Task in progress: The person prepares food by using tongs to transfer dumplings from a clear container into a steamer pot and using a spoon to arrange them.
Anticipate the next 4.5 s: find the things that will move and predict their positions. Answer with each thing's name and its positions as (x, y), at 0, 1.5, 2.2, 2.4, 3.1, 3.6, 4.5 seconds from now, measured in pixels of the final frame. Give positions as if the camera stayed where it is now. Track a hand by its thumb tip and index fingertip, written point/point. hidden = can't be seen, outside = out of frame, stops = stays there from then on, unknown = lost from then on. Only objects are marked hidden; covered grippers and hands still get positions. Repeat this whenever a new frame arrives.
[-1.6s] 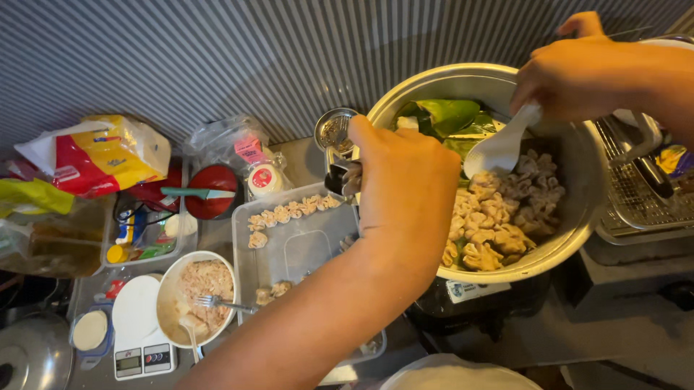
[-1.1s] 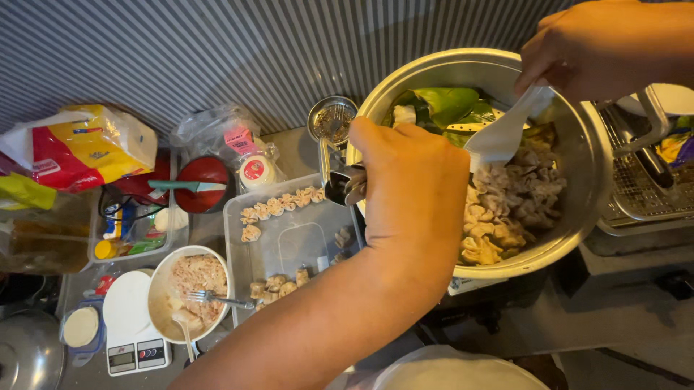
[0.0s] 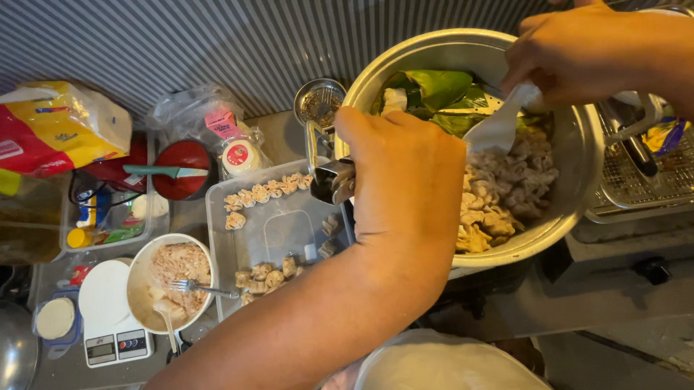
metal tongs with black tips: (342, 179) (343, 182) (339, 179) (338, 179) (354, 113) (260, 190) (220, 336)
white plastic rice spoon: (501, 122) (483, 162) (480, 172) (475, 172) (507, 137) (531, 139) (371, 316)
large clump of steamed dumplings: (488, 206) (479, 212) (464, 220) (459, 214) (443, 190) (442, 170) (293, 328)
left hand: (392, 169)/(414, 179) (400, 162)/(421, 173) (393, 160)/(415, 171) (396, 158)/(413, 167) (292, 150)/(312, 156) (222, 246)/(222, 185) (200, 376)/(193, 339)
right hand: (549, 85)/(507, 101) (491, 144)/(488, 169) (488, 159)/(463, 164) (488, 157)/(489, 166) (510, 129)/(504, 132) (551, 143)/(543, 132) (382, 320)/(378, 309)

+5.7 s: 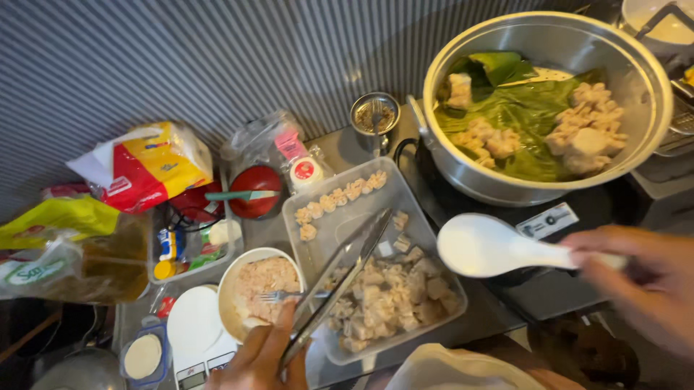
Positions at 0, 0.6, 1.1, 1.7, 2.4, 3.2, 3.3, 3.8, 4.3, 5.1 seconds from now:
metal tongs with black tips: (331, 284) (394, 180) (398, 161) (411, 127) (406, 132) (409, 135) (409, 135) (405, 134) (378, 135) (357, 246)
white plastic rice spoon: (510, 249) (573, 121) (530, 113) (512, 125) (527, 129) (524, 141) (529, 145) (529, 143) (550, 124) (542, 243)
small clump of steamed dumplings: (486, 141) (486, 141) (486, 141) (486, 141) (509, 154) (507, 164) (513, 167) (512, 169) (521, 146) (494, 248)
left hand: (299, 339)/(292, 297) (456, 146)/(456, 154) (449, 143)/(465, 154) (445, 116)/(465, 128) (444, 120)/(460, 128) (454, 116)/(462, 124) (451, 116)/(460, 125) (442, 119)/(455, 126) (432, 125)/(445, 127) (287, 320)/(318, 253)
right hand: (577, 257)/(563, 245) (636, 102)/(610, 116) (587, 86)/(558, 98) (555, 98)/(534, 105) (562, 104)/(543, 105) (547, 121)/(527, 134) (550, 126)/(533, 135) (554, 121)/(535, 132) (588, 102)/(562, 109) (595, 237)/(571, 221)

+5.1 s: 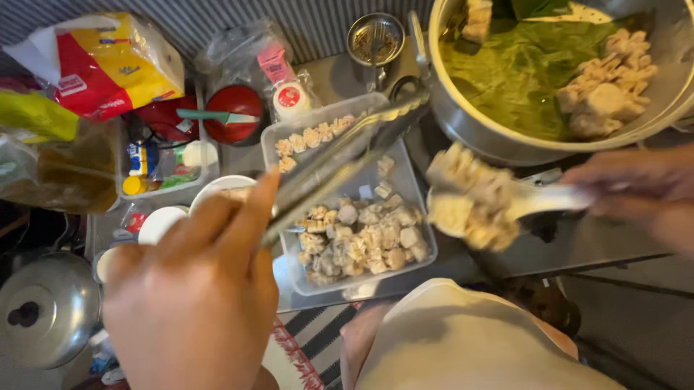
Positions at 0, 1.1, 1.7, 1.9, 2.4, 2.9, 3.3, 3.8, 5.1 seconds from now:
metal tongs with black tips: (320, 171) (339, 193) (332, 127) (456, 63) (391, 130) (385, 125) (376, 122) (445, 99) (322, 226)
white plastic rice spoon: (526, 199) (426, 191) (593, 84) (559, 40) (510, 23) (519, 8) (544, 33) (589, 94) (443, 221)
small clump of steamed dumplings: (475, 198) (390, 205) (390, 205) hidden hidden hidden hidden hidden hidden
pair of steamed dumplings: (477, 19) (477, 19) (477, 19) (477, 19) (480, 9) outside (509, 26) (537, 86) (377, 178)
left hand: (232, 240)/(273, 172) (314, 206)/(323, 199) (273, 197)/(292, 124) (401, 103)/(407, 71) (458, 106)/(461, 119) (451, 106)/(456, 119) (445, 100)/(447, 107) (405, 133)/(417, 92) (283, 267)/(298, 230)
right hand: (581, 199)/(562, 180) (458, 236)/(450, 214) (666, 135)/(644, 116) (639, 63)/(597, 75) (556, 44)/(536, 53) (591, 24)/(556, 25) (640, 21)/(597, 33) outside/(667, 95) (492, 265)/(483, 247)

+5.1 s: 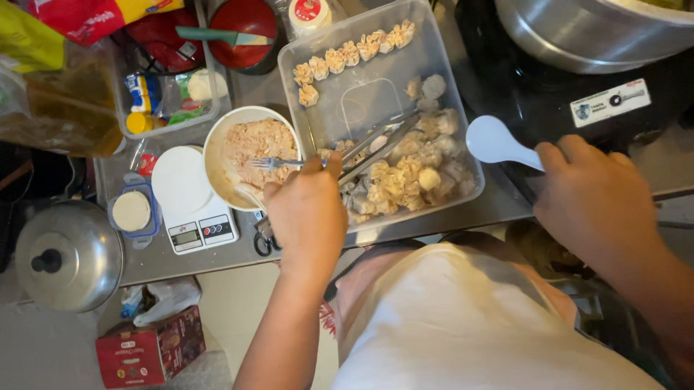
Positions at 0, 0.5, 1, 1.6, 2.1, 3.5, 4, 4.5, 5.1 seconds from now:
metal tongs with black tips: (363, 154) (411, 123) outside outside outside outside (326, 43) (324, 174) (337, 165)
white plastic rice spoon: (504, 146) (567, 145) outside outside outside outside outside (502, 146) (457, 125)
clump of pleated steamed dumplings: outside outside outside outside outside outside (582, 16) (460, 153) (426, 147)
left hand: (319, 201)/(336, 159) (335, 196)/(365, 124) outside outside outside outside (284, 165)/(264, 58) (289, 216)/(301, 169) (304, 202)/(316, 157)
right hand: (565, 194)/(556, 173) (645, 161)/(630, 144) outside outside outside outside outside (548, 147)/(526, 144) (494, 144)/(481, 119)

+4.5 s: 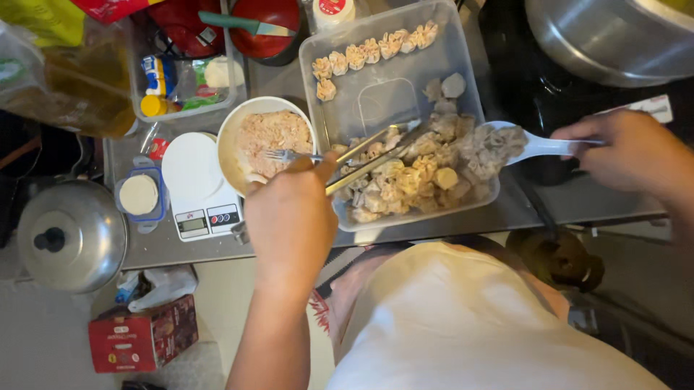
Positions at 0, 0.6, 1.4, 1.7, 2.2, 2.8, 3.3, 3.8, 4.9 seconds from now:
metal tongs with black tips: (358, 160) (368, 153) (401, 142) (400, 138) (481, 108) outside outside outside outside
white plastic rice spoon: (531, 145) (487, 122) (524, 126) (517, 145) (630, 112) outside outside outside outside
clump of pleated steamed dumplings: (490, 149) (456, 141) (466, 146) (466, 146) hidden hidden hidden hidden hidden
left hand: (319, 200)/(335, 154) (332, 188)/(348, 143) (372, 175)/(382, 135) (363, 179)/(376, 134) (431, 168)/(429, 100) outside outside outside outside
right hand: (579, 149)/(555, 145) (525, 143)/(511, 117) (571, 166)/(554, 135) (567, 181)/(549, 149) outside outside outside outside outside

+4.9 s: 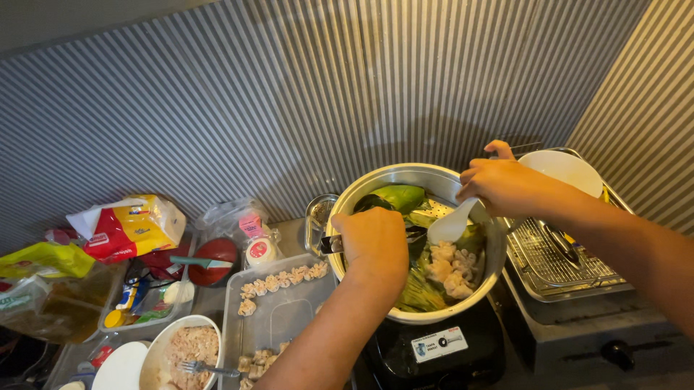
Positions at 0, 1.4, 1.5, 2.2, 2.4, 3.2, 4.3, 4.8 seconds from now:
metal tongs with black tips: (336, 243) (330, 248) (313, 250) (225, 337) (193, 381) outside (351, 283) (345, 259)
white plastic rice spoon: (454, 222) (457, 235) (457, 228) (388, 333) (333, 374) (264, 386) (457, 241) (453, 218)
clump of pale steamed dumplings: (452, 269) (435, 273) (431, 262) (334, 348) (292, 385) outside hidden hidden
green banana leaf liner: (418, 282) (418, 282) (418, 282) (418, 282) (418, 282) (418, 282) (418, 282) (417, 260)
left hand: (377, 241)/(386, 248) (372, 245)/(383, 251) (359, 236)/(369, 246) outside/(190, 355) outside outside (326, 288)/(331, 287) (319, 271)/(324, 270)
right hand: (476, 199)/(463, 207) (464, 225)/(448, 242) (469, 214)/(449, 230) (397, 334)/(382, 327) (355, 375)/(340, 386) outside/(283, 389) (498, 253)/(498, 271) (488, 226)/(493, 227)

